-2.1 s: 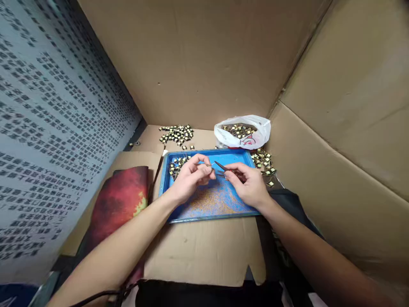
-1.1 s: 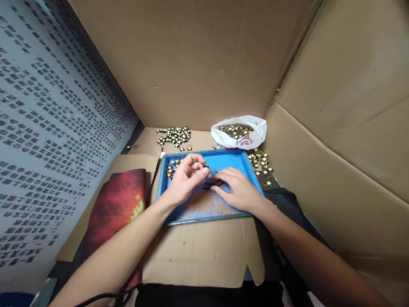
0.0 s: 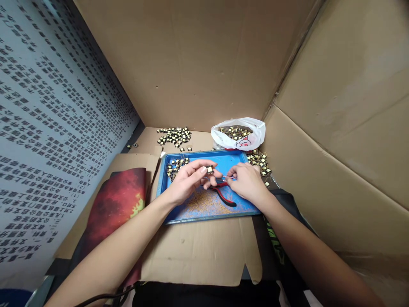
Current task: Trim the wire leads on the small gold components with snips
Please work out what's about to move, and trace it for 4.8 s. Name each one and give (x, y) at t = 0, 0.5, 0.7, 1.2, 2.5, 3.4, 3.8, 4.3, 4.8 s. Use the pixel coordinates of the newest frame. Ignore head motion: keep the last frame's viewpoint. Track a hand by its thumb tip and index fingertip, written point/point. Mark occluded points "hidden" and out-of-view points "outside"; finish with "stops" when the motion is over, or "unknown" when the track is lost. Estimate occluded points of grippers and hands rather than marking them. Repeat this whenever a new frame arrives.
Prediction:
small thread snips: (226, 178) (226, 183) (227, 183) (225, 183) (219, 171) (216, 172) (216, 173) (220, 169) (223, 170)
small gold component: (210, 170) (212, 170) (210, 170) (209, 169) (209, 170) (210, 170) (211, 170) (207, 166) (203, 165)
left hand: (208, 170)/(216, 167) (212, 176)/(214, 167) (212, 175)/(212, 166) (211, 174)/(216, 165) (210, 172)/(214, 164) (211, 172)/(215, 165) (211, 172)/(215, 167) (209, 169)/(212, 164) (204, 163)/(208, 163)
right hand: (227, 177)/(228, 178) (226, 181)/(229, 179) (226, 184)/(228, 179) (226, 183)/(230, 184) (224, 175)/(216, 165) (225, 176)/(214, 167) (225, 176)/(214, 169) (223, 173)/(219, 162) (225, 171)/(219, 169)

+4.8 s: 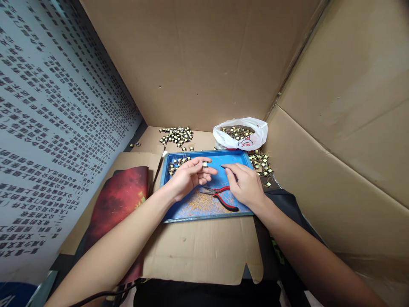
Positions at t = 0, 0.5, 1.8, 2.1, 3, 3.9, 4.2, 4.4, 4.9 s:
small thread snips: (226, 169) (222, 173) (218, 176) stops
left hand: (206, 162)/(210, 162) (211, 169)/(212, 164) (203, 136)/(205, 132) (211, 143)/(207, 150) (210, 143)/(208, 153) (208, 144)/(204, 148) (223, 149)/(217, 156) (218, 147)/(214, 155) (187, 149)/(177, 156)
right hand: (227, 170)/(221, 168) (223, 174)/(220, 174) (220, 177)/(215, 177) stops

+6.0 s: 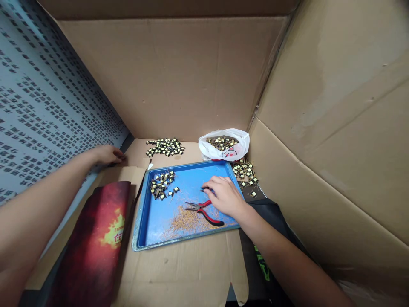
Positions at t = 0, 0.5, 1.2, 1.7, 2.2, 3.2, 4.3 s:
left hand: (127, 153)/(120, 153) (131, 160)/(124, 159) (176, 159)/(160, 139) (181, 149)/(165, 137) (176, 146)/(161, 135) (218, 142)/(223, 140) (216, 155)/(225, 144)

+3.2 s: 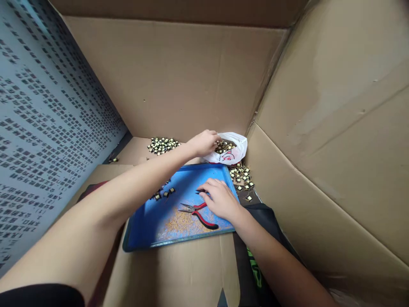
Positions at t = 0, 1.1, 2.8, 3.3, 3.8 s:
handful of gold components: (241, 177) (241, 177) (250, 183) (245, 180) (244, 179)
left hand: (217, 145)/(222, 143) (214, 158)/(223, 147) (257, 188)/(257, 177) (253, 192)/(254, 173) (244, 187)/(250, 175)

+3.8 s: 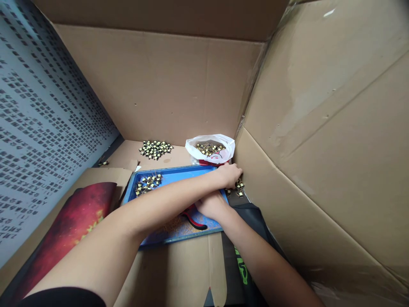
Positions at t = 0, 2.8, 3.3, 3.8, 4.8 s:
handful of gold components: (233, 181) (203, 180) stops
left hand: (234, 188)/(240, 176) (245, 202)/(241, 187) (245, 183)/(242, 172) unknown

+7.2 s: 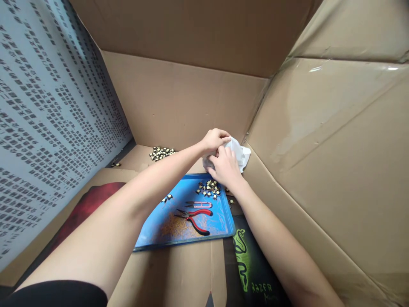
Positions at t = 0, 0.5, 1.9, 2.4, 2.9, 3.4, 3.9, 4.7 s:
white and red plastic bag: (235, 155) (226, 159) (231, 135) (236, 119) (237, 124) (235, 124) (227, 126) (240, 122)
left hand: (230, 139)/(231, 142) (209, 164)/(214, 160) (199, 142)/(200, 143) (214, 158)/(212, 158) (223, 159)/(221, 157) (233, 158)/(231, 152) (201, 131)/(208, 138) (229, 153)/(229, 152)
right hand: (209, 166)/(209, 161) (236, 142)/(234, 142) (250, 120)/(246, 117) (264, 108)/(257, 98) (265, 108)/(256, 99) (260, 102)/(253, 92) (256, 101)/(253, 111) (269, 98)/(264, 103)

